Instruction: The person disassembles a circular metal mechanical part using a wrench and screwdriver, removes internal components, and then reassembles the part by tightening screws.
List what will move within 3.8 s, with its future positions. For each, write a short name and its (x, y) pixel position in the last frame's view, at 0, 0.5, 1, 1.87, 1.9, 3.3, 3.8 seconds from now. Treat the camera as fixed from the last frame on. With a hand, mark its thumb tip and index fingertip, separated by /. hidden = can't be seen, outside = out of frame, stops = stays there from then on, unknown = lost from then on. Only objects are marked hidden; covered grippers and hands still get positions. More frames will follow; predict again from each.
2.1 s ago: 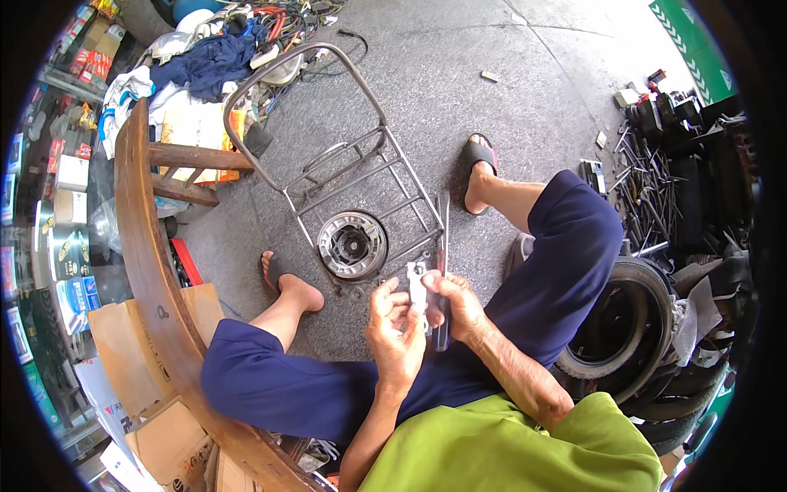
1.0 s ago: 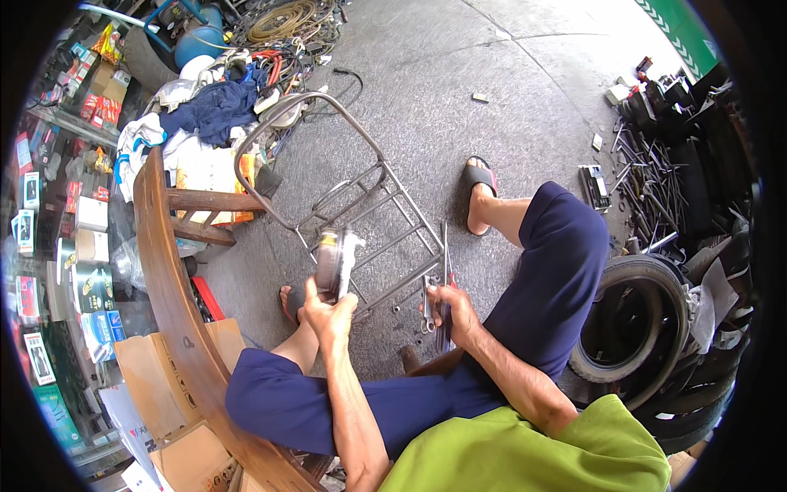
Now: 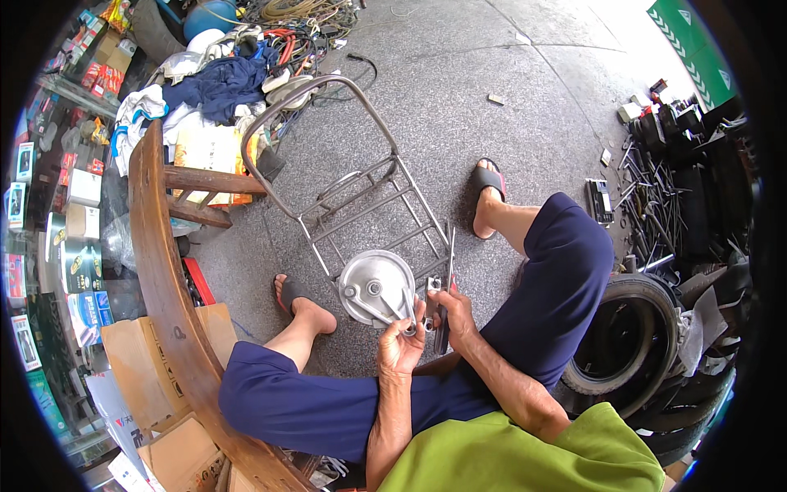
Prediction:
round silver drum brake plate: (376, 288) (381, 286) (375, 287) (376, 276) (376, 276) (385, 330) (418, 288)
long screwdriver with blue handle: (448, 288) (460, 287) (455, 289) (454, 291) (454, 290) (572, 149) (561, 135)
flat metal brake lever arm: (433, 299) (444, 295) (441, 293) (441, 295) (441, 295) (559, 154) (545, 137)
left hand: (406, 321)/(409, 298) (416, 308)/(415, 285) (414, 301)/(419, 284) (416, 294)/(422, 283) (416, 294)/(422, 283) (421, 330)/(425, 335) (436, 309)/(439, 313)
right hand: (432, 292)/(432, 300) (444, 285)/(444, 291) (439, 286)/(438, 293) (438, 290)/(436, 300) (438, 290)/(437, 300) (573, 141)/(567, 164) (557, 128)/(550, 141)

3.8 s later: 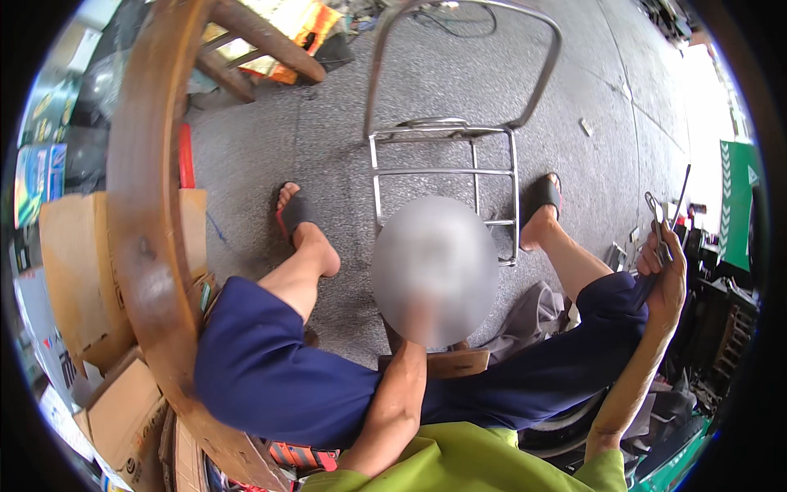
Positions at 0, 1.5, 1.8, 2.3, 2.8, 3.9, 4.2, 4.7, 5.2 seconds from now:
round silver drum brake plate: (434, 262) (453, 246) stops
long screwdriver with blue handle: (669, 234) (652, 202) (640, 201) (633, 204) (632, 215) (613, 231) (610, 232) (606, 231) (603, 232)
flat metal brake lever arm: (657, 224) (630, 199) (616, 199) (609, 206) (611, 221) (588, 245) (586, 244) (579, 245) (576, 246)
small dark washer ring: hidden hidden hidden hidden (147, 228) (395, 244) stops
left hand: (435, 287)/(436, 292) (473, 313)/(462, 308) (348, 314)/(332, 304) (154, 224)/(141, 233) (155, 222)/(146, 229) (392, 252)/(390, 236) stops
right hand: (669, 226)/(659, 231) (643, 192)/(633, 203) (629, 197)/(616, 201) (618, 204)/(602, 208) (617, 219)/(602, 221) (597, 242)/(576, 239) (593, 243)/(573, 239) (588, 244)/(569, 238) (584, 243)/(567, 243)

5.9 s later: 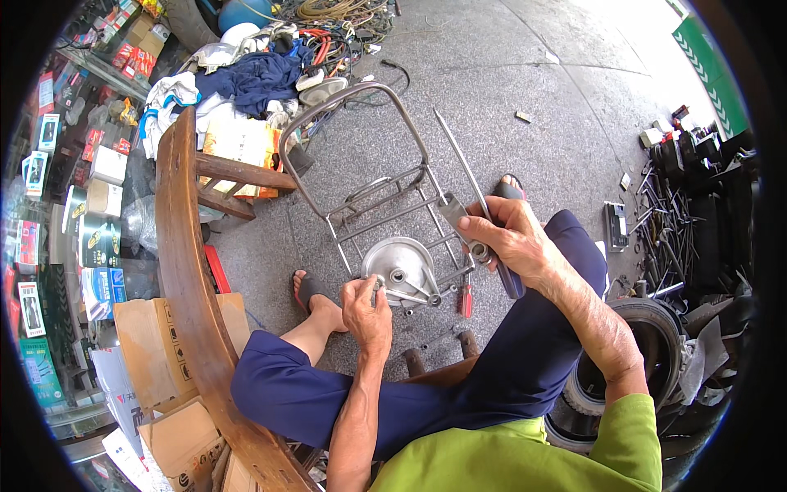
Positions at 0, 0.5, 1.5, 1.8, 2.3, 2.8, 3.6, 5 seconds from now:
long screwdriver with blue handle: (482, 202) (483, 202) (403, 258) (439, 221) (413, 246) (417, 239) (416, 245) (410, 250)
flat metal brake lever arm: (462, 225) (463, 226) (386, 288) (355, 288) (416, 313) (362, 299) (369, 297) (360, 294)
left hand: (381, 292)/(374, 278) (381, 295)/(373, 274) (361, 281)/(376, 271) (346, 283)/(366, 272) (404, 301)/(419, 303) (363, 305)/(372, 308) (385, 292)/(378, 294) (372, 289)/(372, 297)
right hand: (460, 221)/(461, 226) (460, 220)/(463, 226) (404, 291)/(402, 290) (418, 246)/(416, 247) (419, 287)/(416, 280) (410, 269)/(419, 270) (416, 273)/(427, 277) (417, 280)/(432, 279)

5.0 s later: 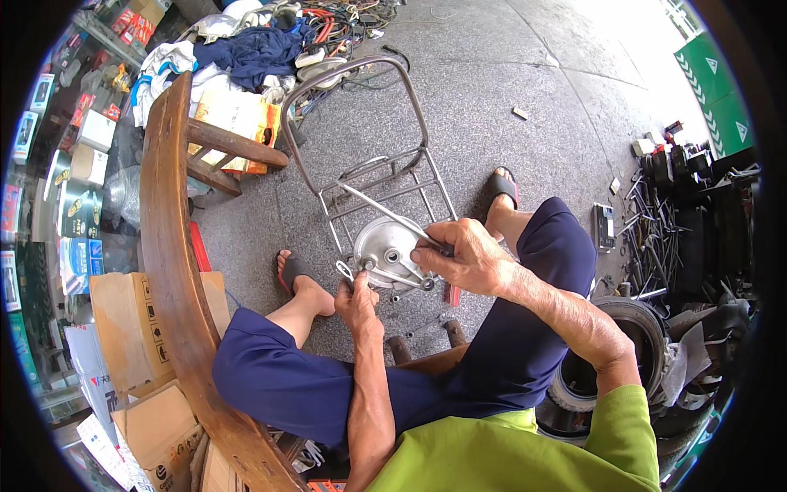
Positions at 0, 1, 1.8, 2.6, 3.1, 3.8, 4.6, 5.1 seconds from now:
long screwdriver with blue handle: (411, 228) (404, 230) (400, 240) (399, 245) (398, 248) (398, 252) stops

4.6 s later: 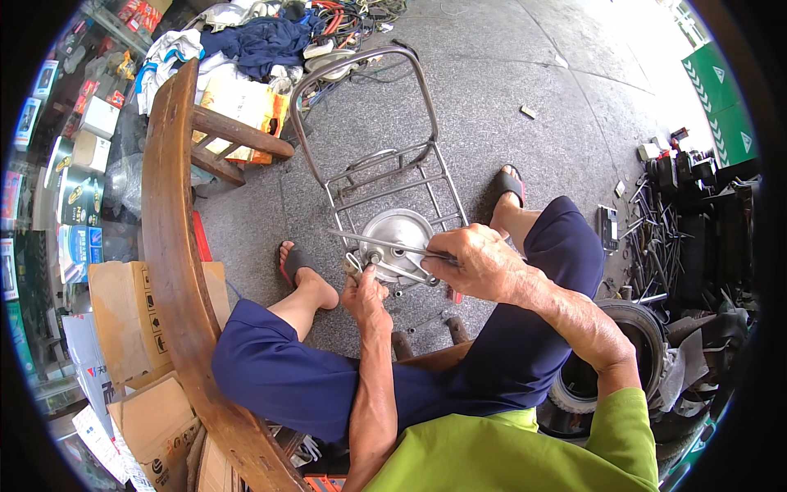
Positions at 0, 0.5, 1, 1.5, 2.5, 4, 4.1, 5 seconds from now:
long screwdriver with blue handle: (406, 248) (407, 250) (405, 253) (407, 255) (409, 255) (442, 245) (443, 253) (428, 278)
flat metal brake lever arm: (357, 267) (354, 265) (370, 267) (375, 269) (373, 269) (385, 266) stops
left hand: (370, 265)/(365, 276) (356, 270)/(362, 278) (374, 270)/(383, 280) (374, 273)/(387, 272) (374, 273)/(381, 271) (386, 268)/(392, 265) stops
right hand: (427, 267)/(438, 264) (428, 266)/(439, 263) (427, 268)/(437, 265) (429, 269)/(436, 265) (429, 266)/(440, 263) (422, 251)/(418, 243) (418, 259)/(412, 249) (409, 280)/(401, 269)

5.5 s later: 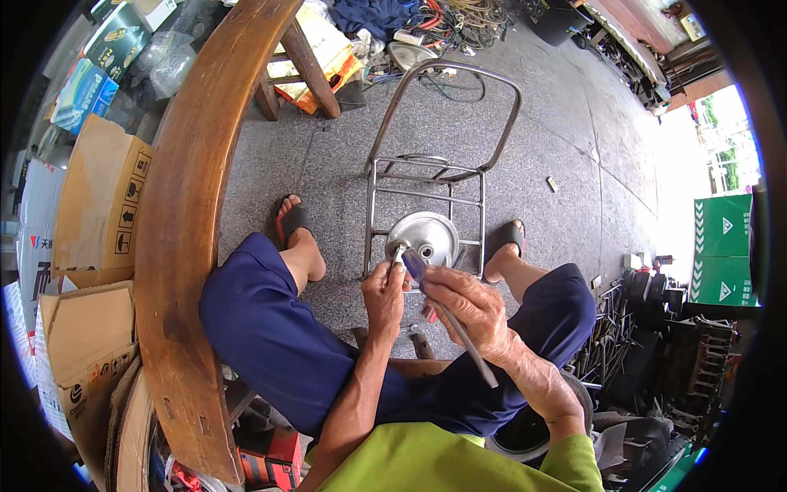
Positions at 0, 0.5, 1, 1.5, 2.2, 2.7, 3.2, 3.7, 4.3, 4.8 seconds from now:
long screwdriver with blue handle: (445, 312) (443, 284) (505, 258) (468, 242) (440, 255) (439, 258) stops
flat metal brake lever arm: (396, 261) (393, 261) (389, 263) (366, 254) (364, 260) (372, 253) (372, 250) (342, 246) (396, 262) (392, 262)
left hand: (400, 265)/(408, 267) (397, 265)/(403, 265) (387, 264)/(388, 266) (380, 256)/(378, 259) (380, 253)/(383, 256) (383, 249)/(383, 254) (383, 245)/(376, 258) (359, 238)/(356, 247) (395, 265)/(394, 260) (388, 264)/(392, 258)
right hand: (431, 306)/(429, 286) (433, 285)/(430, 267) (483, 263)/(490, 257) (466, 262)/(472, 269) (444, 272)/(452, 279) stops

